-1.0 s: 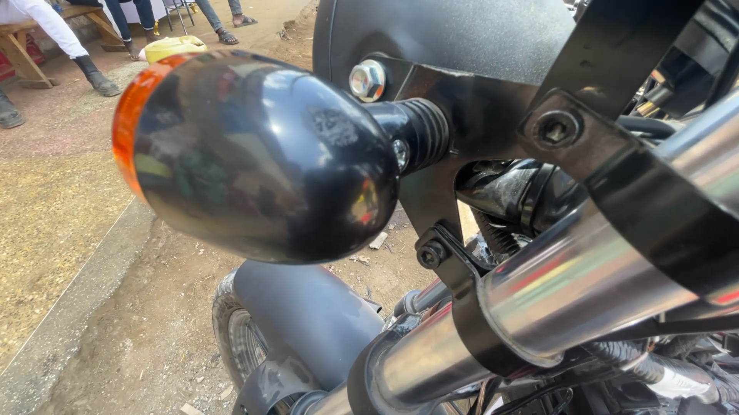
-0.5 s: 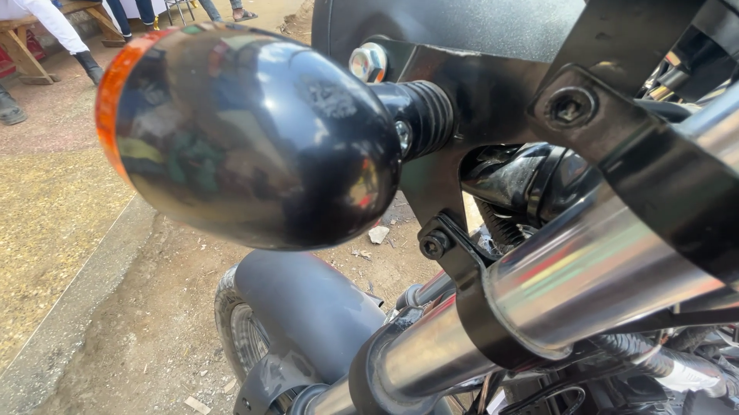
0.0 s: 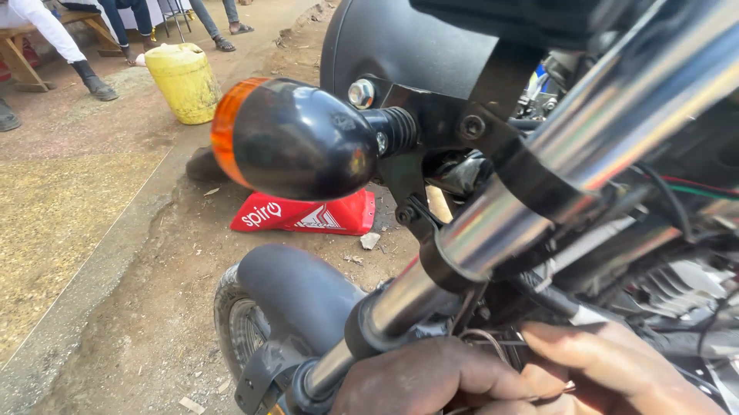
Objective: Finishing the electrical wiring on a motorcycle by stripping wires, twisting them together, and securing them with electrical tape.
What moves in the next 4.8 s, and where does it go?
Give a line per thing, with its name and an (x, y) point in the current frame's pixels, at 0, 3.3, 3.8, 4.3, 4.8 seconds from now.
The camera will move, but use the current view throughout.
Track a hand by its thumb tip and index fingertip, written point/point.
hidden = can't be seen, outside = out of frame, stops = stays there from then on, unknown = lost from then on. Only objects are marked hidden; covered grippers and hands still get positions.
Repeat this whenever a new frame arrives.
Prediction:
thin brown wire with stripped end: (485, 339) hidden hidden (508, 372) (516, 411)

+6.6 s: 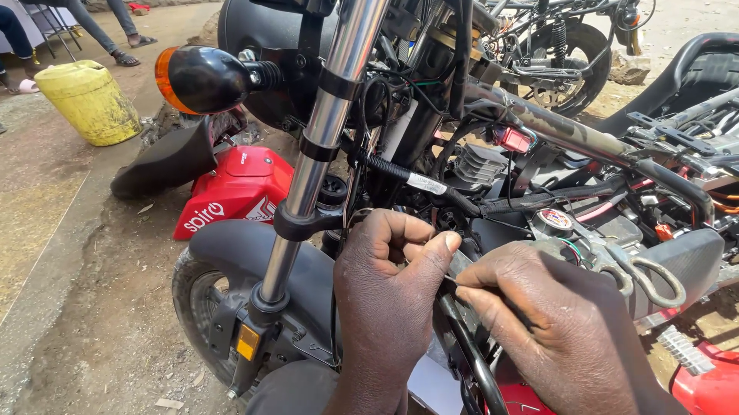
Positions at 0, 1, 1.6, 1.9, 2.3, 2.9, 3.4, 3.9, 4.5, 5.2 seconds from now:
thin brown wire with stripped end: (448, 278) (475, 263) (472, 256) (462, 255) (463, 257) (464, 254) (363, 226) (367, 238) (386, 242) (385, 183)
left hand: (451, 236)/(430, 244) (483, 268)/(493, 251) (461, 254)/(465, 256) (444, 258)/(446, 266) (433, 264)/(442, 272) (431, 260)/(443, 262) (453, 285)/(460, 234) (336, 218)/(333, 201) (348, 237)/(365, 219) (365, 215)/(353, 179)
right hand: (468, 289)/(466, 294) (502, 258)/(498, 259) (488, 257)/(485, 264) (483, 255)/(478, 264) (482, 263)/(477, 283) (504, 268)/(476, 218) (485, 256)/(476, 244) (510, 252)/(480, 237) (404, 259)/(396, 259) (400, 192)/(382, 228)

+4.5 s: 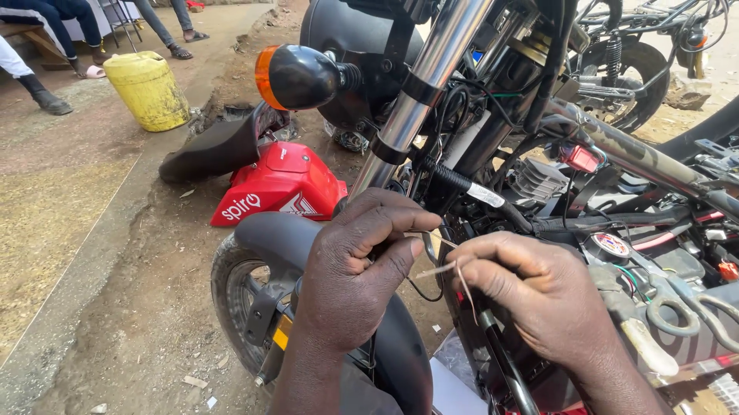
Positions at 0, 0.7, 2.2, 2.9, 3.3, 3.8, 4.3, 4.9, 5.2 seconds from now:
thin brown wire with stripped end: (450, 248) (453, 189) (437, 153) (426, 171) (456, 199) (454, 201) (457, 209) (455, 217) (454, 223)
thin black wire: (441, 121) (441, 121) (448, 134) (459, 128) (452, 129) (456, 128) (454, 128) stops
left hand: (418, 240)/(438, 224) (433, 219)/(422, 183) (421, 164)/(429, 162) (445, 158)/(460, 154) (442, 155)/(459, 153) (457, 156)/(468, 157) (449, 162)/(465, 162) (451, 167)/(462, 168) (453, 164)/(465, 163)
right hand: (463, 267)/(453, 266) (465, 199)/(442, 234) (448, 167)/(447, 163) (464, 163)/(470, 159) (462, 159)/(462, 159) (468, 159)/(472, 160) (467, 156)/(472, 156) (466, 159)/(464, 166) (465, 161)/(465, 171)

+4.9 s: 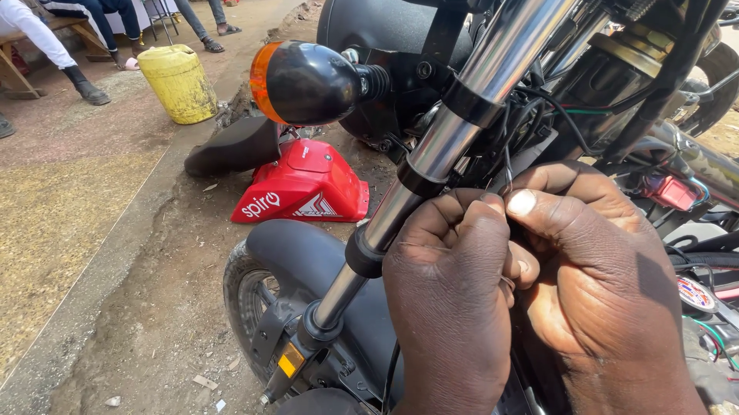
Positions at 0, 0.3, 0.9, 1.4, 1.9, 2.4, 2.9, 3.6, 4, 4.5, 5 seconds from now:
thin brown wire with stripped end: (503, 277) (501, 283) (499, 201) (500, 204) (488, 203) (465, 232) (495, 261) (464, 224) (474, 223) (470, 219) (460, 218)
left hand: (501, 208)/(516, 210) (504, 204)/(519, 203) (501, 213)/(520, 197) (480, 228)/(503, 202) (497, 208)/(485, 216) (478, 200)/(496, 199) (503, 202)/(515, 206) (500, 212)/(516, 218) (521, 212)/(516, 213) (522, 200)/(525, 212) (501, 196)/(518, 195)
right hand: (524, 202)/(520, 209) (521, 201)/(520, 214) (522, 194)/(537, 229) (519, 184)/(542, 223) (529, 185)/(539, 218) (525, 190)/(523, 191) (527, 194)/(530, 183) (532, 189)/(533, 190) (532, 188)/(565, 234) (525, 194)/(541, 165) (526, 194)/(555, 163)

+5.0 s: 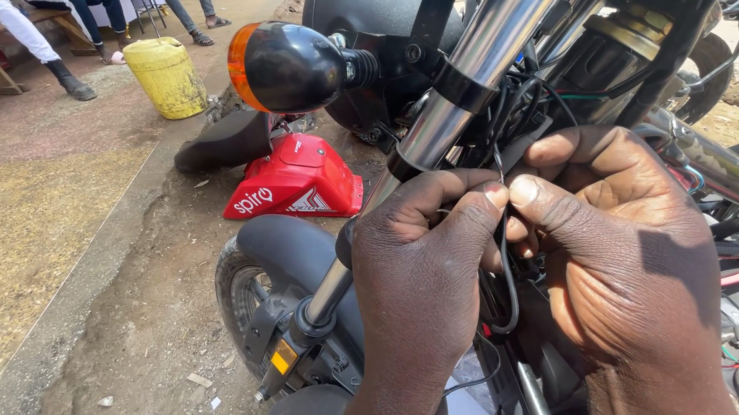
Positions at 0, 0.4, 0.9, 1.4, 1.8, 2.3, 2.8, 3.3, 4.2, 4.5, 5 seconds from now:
thin brown wire with stripped end: (448, 212) (452, 210) (452, 215) (447, 208) (451, 217) (475, 226) (471, 222) (461, 217) (472, 214) (485, 224) (493, 197)
thin black wire: (498, 159) (501, 153) (507, 144) (504, 144) (497, 149) (502, 149) (502, 153) (505, 153) (509, 146) (522, 142) (506, 144)
left hand: (490, 189)/(508, 187) (495, 188)/(513, 190) (491, 185)/(503, 190) (492, 174)/(506, 194) (493, 192)/(503, 194) (493, 214)/(501, 187) (493, 193)/(501, 192) (492, 203)/(506, 198) (489, 188)/(495, 193) (511, 219)/(507, 184) (519, 206)/(496, 183)
right hand: (516, 186)/(545, 154) (513, 196)/(542, 152) (524, 165)/(516, 175) (515, 174)/(533, 156) (520, 180)/(521, 161) (514, 184)/(520, 177) (519, 188)/(517, 191) (554, 177)/(539, 164) (501, 175)/(507, 175) (529, 171)/(578, 209) (512, 176)/(509, 187)

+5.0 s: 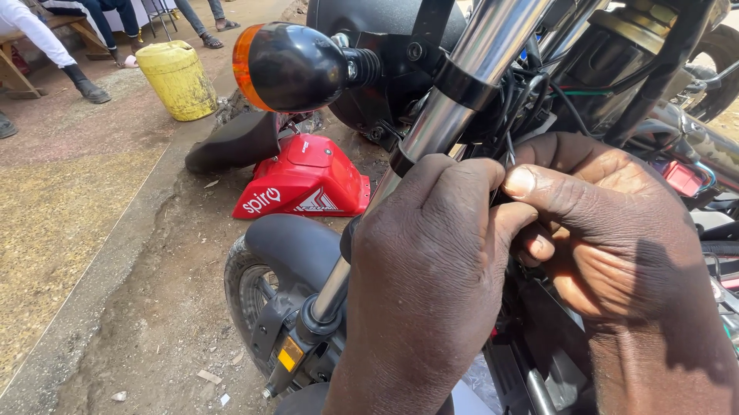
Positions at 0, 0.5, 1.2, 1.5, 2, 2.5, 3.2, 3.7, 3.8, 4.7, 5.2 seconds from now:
thin brown wire with stripped end: (497, 196) (515, 197) (513, 252) (511, 254) (516, 240) (492, 208) (509, 181) (515, 172) (516, 169) (475, 208) (513, 181)
thin black wire: (509, 143) (518, 143) (524, 138) (520, 140) (520, 141) (512, 146) (514, 147) (518, 144) (517, 141) (508, 146) (511, 144)
left hand: (523, 204)/(499, 181) (493, 183)/(508, 186) (533, 198)/(535, 178) (506, 193)/(515, 190) (481, 176)/(496, 176) (501, 197)/(505, 181) (492, 192)/(512, 174) (493, 181)/(506, 178) (499, 183)/(504, 179) (491, 206)/(510, 182) (488, 186)/(509, 173)
right hand: (515, 174)/(513, 186) (526, 176)/(549, 211) (533, 167)/(535, 169) (528, 175)/(531, 173) (528, 177)/(559, 236) (518, 178)/(507, 184) (529, 179)/(522, 184) (538, 174)/(531, 183) (536, 168)/(531, 168) (518, 162)/(526, 171) (527, 188)/(526, 184)

